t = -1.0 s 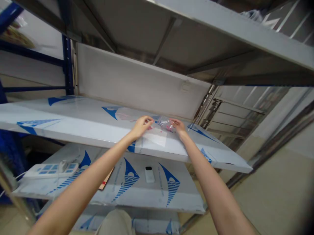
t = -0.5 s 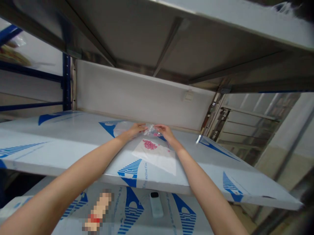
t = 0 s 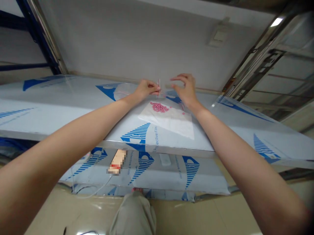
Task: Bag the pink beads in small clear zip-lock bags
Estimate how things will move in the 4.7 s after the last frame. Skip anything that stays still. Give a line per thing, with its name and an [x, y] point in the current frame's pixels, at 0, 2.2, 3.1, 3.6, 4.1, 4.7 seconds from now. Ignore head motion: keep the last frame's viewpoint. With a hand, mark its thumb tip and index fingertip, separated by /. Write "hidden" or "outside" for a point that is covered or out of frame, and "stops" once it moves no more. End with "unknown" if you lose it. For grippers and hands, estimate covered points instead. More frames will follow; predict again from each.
small clear zip-lock bag: [164, 90] [163, 91] [168, 90] [166, 86] [156, 86] [153, 87]
left hand: [162, 87]/[159, 90] [164, 86]/[161, 92] [162, 83]/[160, 90] [161, 87]/[161, 88] [149, 82]/[149, 81] [154, 80]/[152, 82]
right hand: [171, 84]/[170, 81] [160, 88]/[160, 92] [164, 87]/[164, 88] [171, 85]/[170, 82] [170, 87]/[163, 85] [162, 102]/[161, 102]

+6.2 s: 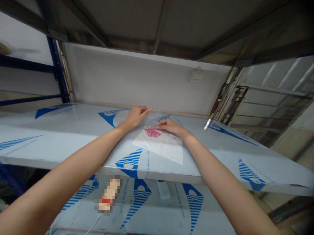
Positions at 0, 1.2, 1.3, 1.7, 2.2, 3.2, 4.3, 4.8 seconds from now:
small clear zip-lock bag: [152, 117] [143, 116] [143, 115] [146, 109] [150, 110] [153, 110] [156, 108] [153, 108]
left hand: [150, 109]/[147, 116] [139, 115]/[139, 116] [138, 115]/[138, 116] [141, 116]/[140, 118] [143, 117]/[143, 119] [149, 119]/[148, 122] [148, 116]/[149, 118] [152, 118]/[151, 121]
right hand: [156, 128]/[156, 130] [161, 126]/[157, 124] [163, 126]/[158, 124] [164, 126]/[160, 126] [151, 128]/[149, 126] [156, 122]/[156, 124] [159, 117]/[159, 120] [156, 118]/[156, 119]

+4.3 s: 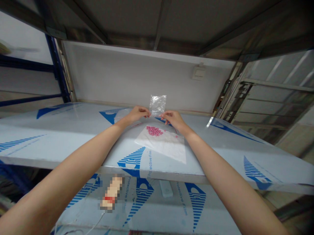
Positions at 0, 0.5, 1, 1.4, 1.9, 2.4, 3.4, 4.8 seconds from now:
small clear zip-lock bag: [158, 106] [154, 106] [158, 108] [157, 108] [130, 115] hidden hidden hidden
small clear zip-lock bag: hidden hidden hidden hidden [179, 126] [177, 122] [157, 116] [156, 116]
left hand: [149, 115]/[150, 117] [153, 116]/[152, 119] [155, 118]/[153, 122] [155, 119]/[154, 121] [130, 105]/[125, 102] [152, 114]/[153, 115] [161, 112]/[157, 117] [153, 119]/[154, 115]
right hand: [161, 115]/[160, 119] [158, 116]/[158, 117] [158, 118]/[159, 121] [157, 118]/[158, 121] [170, 115]/[170, 116] [175, 116]/[177, 118] [156, 116]/[157, 113] [159, 115]/[157, 112]

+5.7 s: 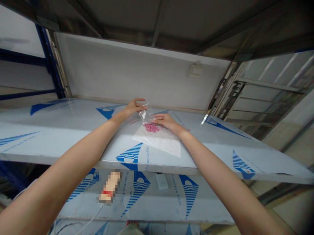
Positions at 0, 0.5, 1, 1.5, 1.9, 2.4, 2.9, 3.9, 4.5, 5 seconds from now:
small clear zip-lock bag: [144, 113] [148, 114] [152, 115] [151, 116] [153, 116] [153, 116] [153, 116] [154, 114] [154, 115] [155, 117]
left hand: [147, 108]/[145, 101] [152, 109]/[152, 108] [158, 107]/[158, 104] [149, 110]/[145, 112] [150, 109]/[148, 112] [149, 108]/[146, 112] [151, 108]/[147, 111] [150, 106]/[147, 109] [150, 107]/[148, 109] [154, 110]/[149, 111]
right hand: [152, 122]/[150, 118] [152, 124]/[151, 122] [153, 125]/[152, 125] [153, 125]/[152, 124] [154, 121]/[152, 122] [154, 124]/[152, 122] [163, 127]/[161, 126] [162, 128]/[162, 128] [158, 123]/[156, 120] [156, 125]/[156, 125]

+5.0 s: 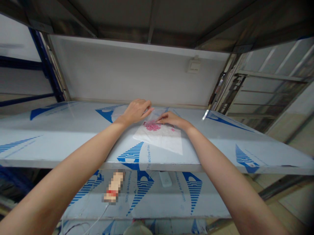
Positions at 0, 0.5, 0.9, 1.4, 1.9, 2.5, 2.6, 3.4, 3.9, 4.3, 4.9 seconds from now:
left hand: [153, 108]/[148, 110] [154, 107]/[150, 111] [154, 114]/[148, 113] [152, 110]/[147, 112] [152, 113]/[145, 114] [153, 114]/[147, 117] [153, 114]/[148, 117] [152, 119]/[149, 120] stops
right hand: [156, 123]/[156, 123] [155, 122]/[154, 120] [156, 119]/[156, 119] [156, 117]/[157, 118] [156, 118]/[156, 118] [157, 117]/[156, 118] [157, 117]/[156, 118] [157, 116]/[158, 118] [156, 118]/[158, 119] stops

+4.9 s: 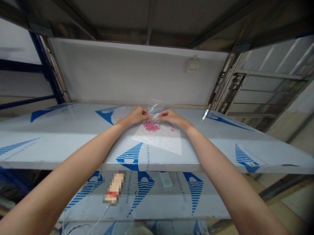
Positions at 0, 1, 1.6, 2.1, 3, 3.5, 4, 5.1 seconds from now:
small clear zip-lock bag: [156, 110] [156, 107] [144, 103] [127, 112] [125, 113] hidden hidden hidden
small clear zip-lock bag: hidden hidden hidden hidden [178, 123] [169, 117] [159, 116] [157, 111]
left hand: [152, 118]/[149, 120] [152, 115]/[150, 118] [142, 110]/[139, 113] [125, 104]/[123, 109] [122, 110]/[118, 110] [150, 110]/[146, 113] [158, 115]/[157, 118] [157, 106]/[152, 112]
right hand: [155, 120]/[157, 121] [157, 116]/[159, 119] [168, 120]/[167, 118] [155, 120]/[154, 118] [173, 122]/[174, 123] [166, 112]/[165, 112] [159, 108]/[158, 109] [152, 109]/[154, 112]

